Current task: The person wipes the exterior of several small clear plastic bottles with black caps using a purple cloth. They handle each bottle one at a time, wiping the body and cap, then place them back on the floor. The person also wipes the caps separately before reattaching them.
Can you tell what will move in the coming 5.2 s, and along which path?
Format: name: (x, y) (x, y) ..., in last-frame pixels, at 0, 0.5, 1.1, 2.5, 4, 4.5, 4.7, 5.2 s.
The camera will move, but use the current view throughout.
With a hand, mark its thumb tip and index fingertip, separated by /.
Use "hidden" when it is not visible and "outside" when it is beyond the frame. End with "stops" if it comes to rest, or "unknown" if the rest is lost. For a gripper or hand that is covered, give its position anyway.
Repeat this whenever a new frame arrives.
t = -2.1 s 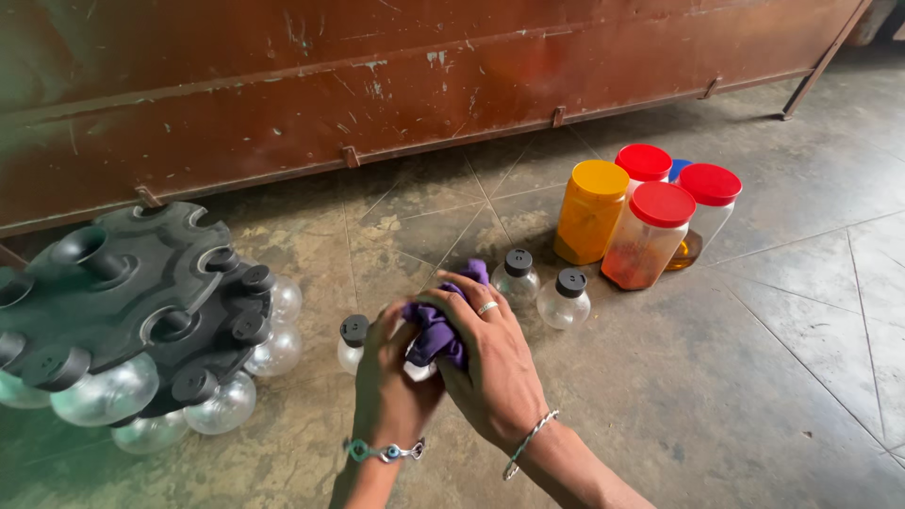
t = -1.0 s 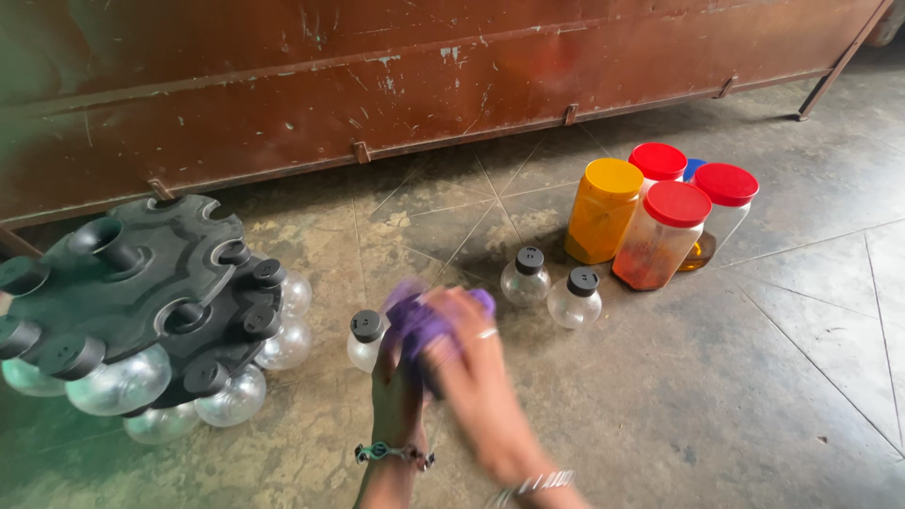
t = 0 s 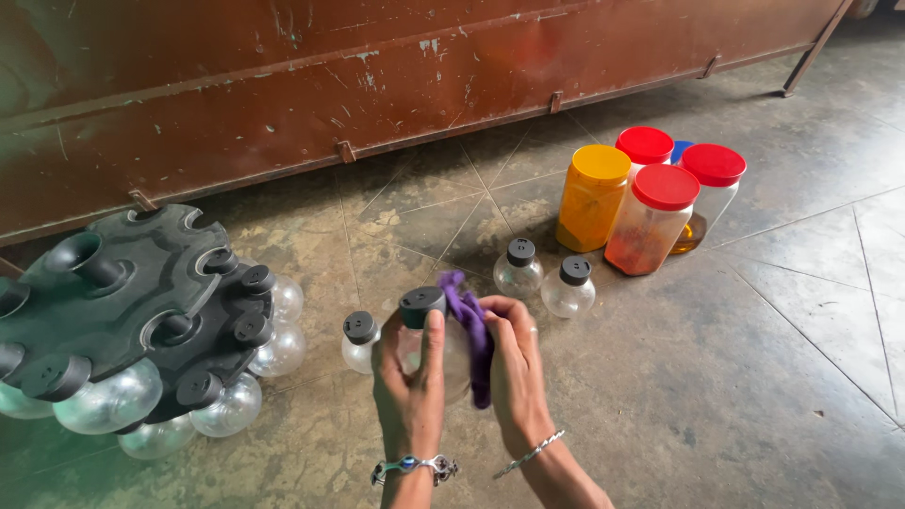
purple cloth: (472, 332) (473, 314) (428, 301) (466, 326) (477, 316) (495, 313) (495, 321) (504, 321)
round clear bottle with black cap: (431, 349) (452, 374) (434, 362) (431, 322) (435, 374) (450, 344) (449, 355) (459, 368)
left hand: (434, 319)/(421, 308) (433, 331)/(450, 321) (415, 344)/(427, 328) (371, 312)/(391, 300) (396, 314)/(410, 304) (460, 331)/(426, 294) (448, 339)/(420, 305) (488, 366)/(459, 331)
right hand: (489, 318)/(478, 308) (473, 305)/(467, 301) (451, 325)/(450, 288) (486, 305)/(447, 313) (427, 331)/(430, 340) (461, 318)/(457, 329) (463, 332)/(460, 337) (473, 309)/(466, 324)

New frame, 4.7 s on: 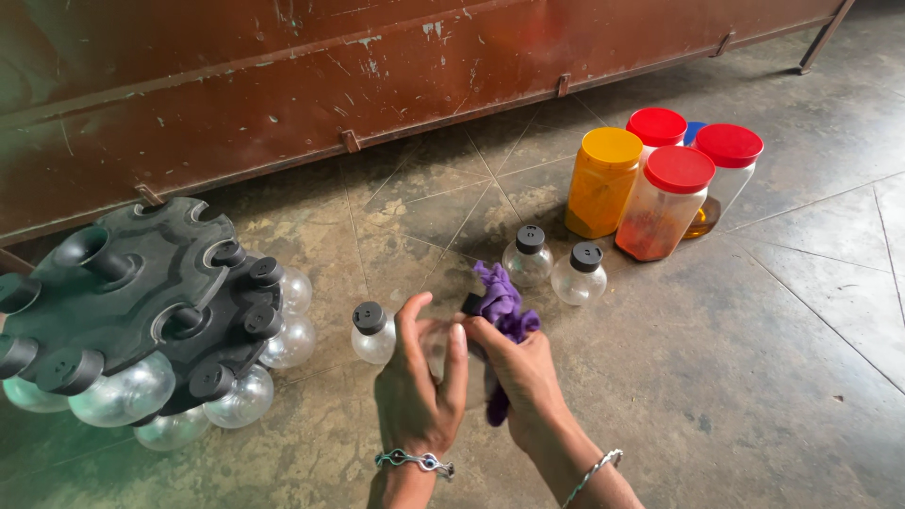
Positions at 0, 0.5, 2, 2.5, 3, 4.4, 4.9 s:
purple cloth: (502, 311) (511, 311) (481, 258) (470, 261) (461, 263) (459, 251) (451, 263)
round clear bottle with black cap: (455, 346) (466, 360) (457, 312) (440, 319) (443, 297) (447, 304) (440, 322)
left hand: (454, 331)/(424, 296) (495, 358)/(464, 322) (447, 290)/(466, 286) (419, 267)/(446, 296) (446, 244)/(464, 268) (433, 285)/(440, 292) (409, 281)/(423, 285)
right hand: (469, 323)/(466, 329) (479, 299)/(472, 314) (488, 278)/(491, 256) (465, 259)/(469, 256) (463, 303)/(467, 265) (479, 267)/(469, 249) (460, 267)/(457, 267)

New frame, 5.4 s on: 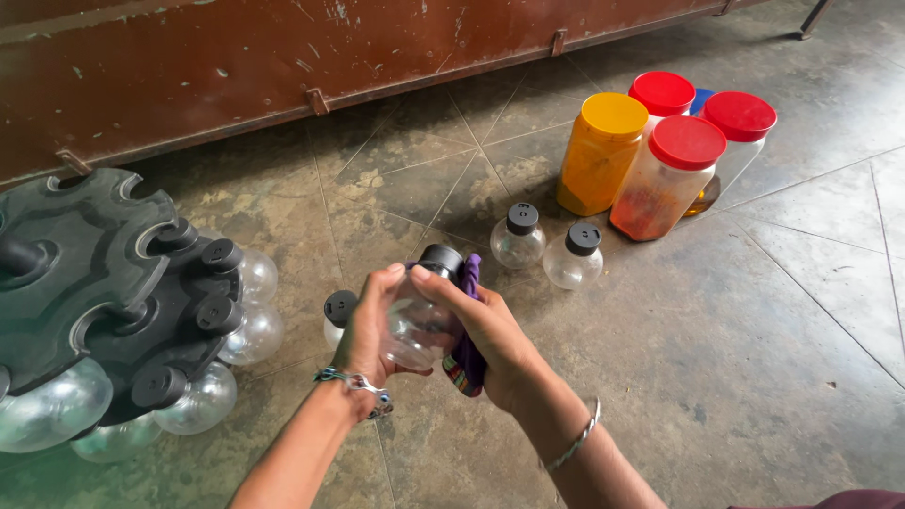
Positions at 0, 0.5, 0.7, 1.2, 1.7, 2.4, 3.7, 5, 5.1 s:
purple cloth: (467, 332) (466, 272) (469, 284) (430, 253) (422, 242) (470, 310) (418, 272) (469, 310) (461, 349)
round clear bottle with black cap: (421, 314) (429, 310) (413, 298) (421, 309) (428, 325) (399, 312) (401, 301) (435, 283) (438, 293)
left hand: (395, 269)/(428, 281) (456, 304)/(443, 287) (445, 323)/(394, 273) (445, 348)/(420, 268) (457, 367)/(436, 268) (422, 346)/(393, 277) (403, 283)/(380, 259) (432, 288)/(403, 259) (447, 316)/(414, 269)
right hand: (430, 279)/(421, 301) (451, 262)/(443, 277) (457, 283)/(461, 259) (441, 258)/(441, 237) (430, 251)/(442, 250) (479, 308)/(475, 282) (427, 313)/(441, 286) (494, 272)/(470, 265) (485, 284)/(451, 296)

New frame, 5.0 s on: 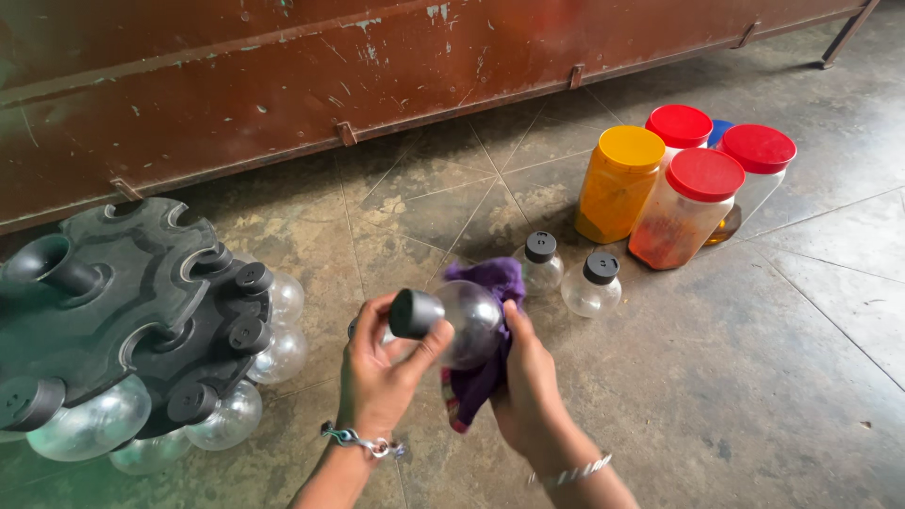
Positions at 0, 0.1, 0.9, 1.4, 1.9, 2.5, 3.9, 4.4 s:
purple cloth: (484, 346) (476, 385) (457, 344) (476, 343) (510, 355) (510, 355) (582, 253) (524, 307)
round clear bottle with black cap: (452, 322) (455, 333) (418, 345) (419, 343) (408, 341) (418, 280) stops
round clear bottle with black cap: (355, 331) (355, 331) (355, 331) (355, 331) (346, 343) (365, 291) stops
round clear bottle with black cap: (591, 286) (591, 286) (591, 286) (591, 286) (591, 286) (591, 286) (600, 271) (511, 345)
left hand: (449, 327)/(421, 297) (462, 354)/(432, 307) (426, 359)/(410, 316) (429, 365)/(409, 303) (362, 357)/(330, 327) (382, 305)/(342, 277) (559, 317)/(548, 283) (530, 380)/(505, 302)
right hand: (509, 310)/(486, 303) (500, 321)/(467, 332) (454, 369)/(466, 328) (484, 370)/(511, 307) (403, 363)/(406, 300) (408, 303)/(416, 245) (579, 285)/(586, 252) (519, 332)/(534, 299)

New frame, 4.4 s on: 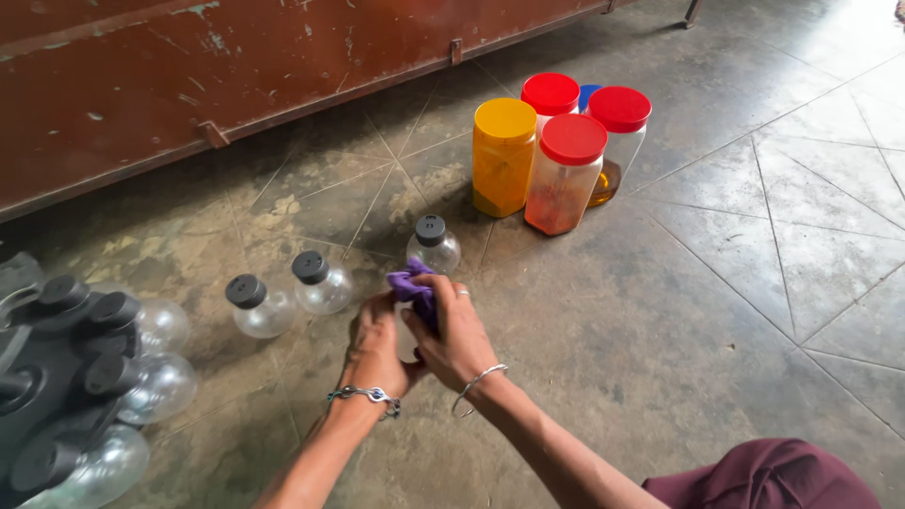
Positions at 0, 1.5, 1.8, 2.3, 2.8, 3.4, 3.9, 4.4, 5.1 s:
purple cloth: (414, 288) (333, 315) (369, 322) (327, 305) (320, 304) (331, 310) (412, 324) (343, 291) (405, 277)
round clear bottle with black cap: (409, 328) (326, 345) (339, 355) (318, 357) (310, 346) (315, 320) (358, 314) (320, 321) (358, 337)
left hand: (432, 359)/(396, 286) (279, 307)/(328, 309) (281, 298)/(326, 287) (277, 304)/(334, 303) (279, 295)/(343, 302) (278, 271)/(305, 272) (373, 380)/(317, 272) (360, 334)/(284, 249) (357, 365)/(328, 269)
right hand: (408, 315)/(421, 280) (326, 323)/(347, 292) (369, 269)/(355, 314) (341, 323)/(348, 293) (295, 374)/(327, 307) (292, 369)/(336, 287) (384, 271)/(381, 303) (309, 324)/(353, 282) (372, 266)/(374, 281)

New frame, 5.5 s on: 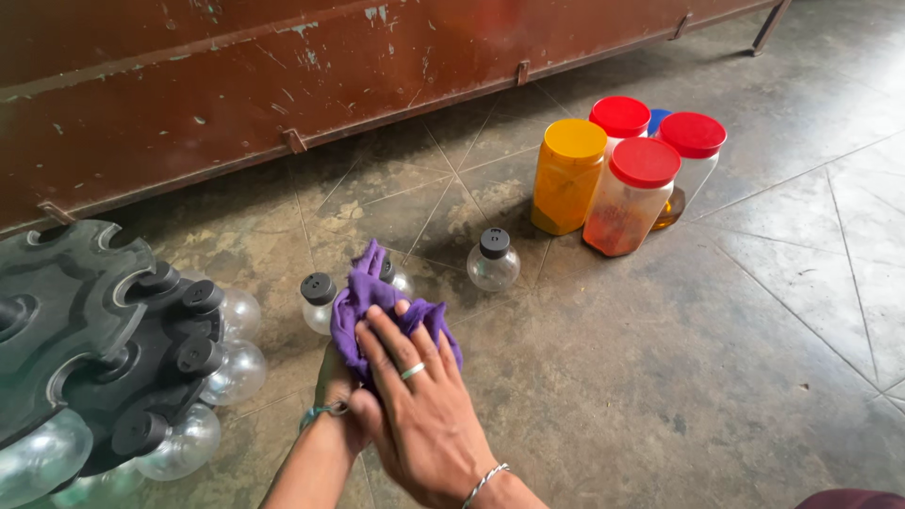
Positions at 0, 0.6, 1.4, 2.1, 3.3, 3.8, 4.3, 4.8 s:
purple cloth: (371, 308) (416, 302) (400, 336) (410, 359) (374, 326) (449, 325) (404, 334) (405, 331)
round clear bottle with black cap: (417, 334) (388, 329) (379, 331) (383, 329) (351, 324) (417, 343) (388, 358) (382, 331)
left hand: (362, 283)/(408, 282) (368, 285)/(388, 285) (375, 304)/(402, 302) (375, 304)/(403, 307) (345, 285)/(377, 290) (382, 306)/(398, 302) (330, 304)/(380, 301) (345, 292)/(394, 302)
right hand: (359, 395)/(368, 324) (410, 339)/(422, 295) (410, 307)/(434, 301) (405, 273)/(419, 292) (380, 361)/(379, 306) (464, 295)/(430, 304) (426, 301)/(412, 296) (412, 336)/(427, 294)

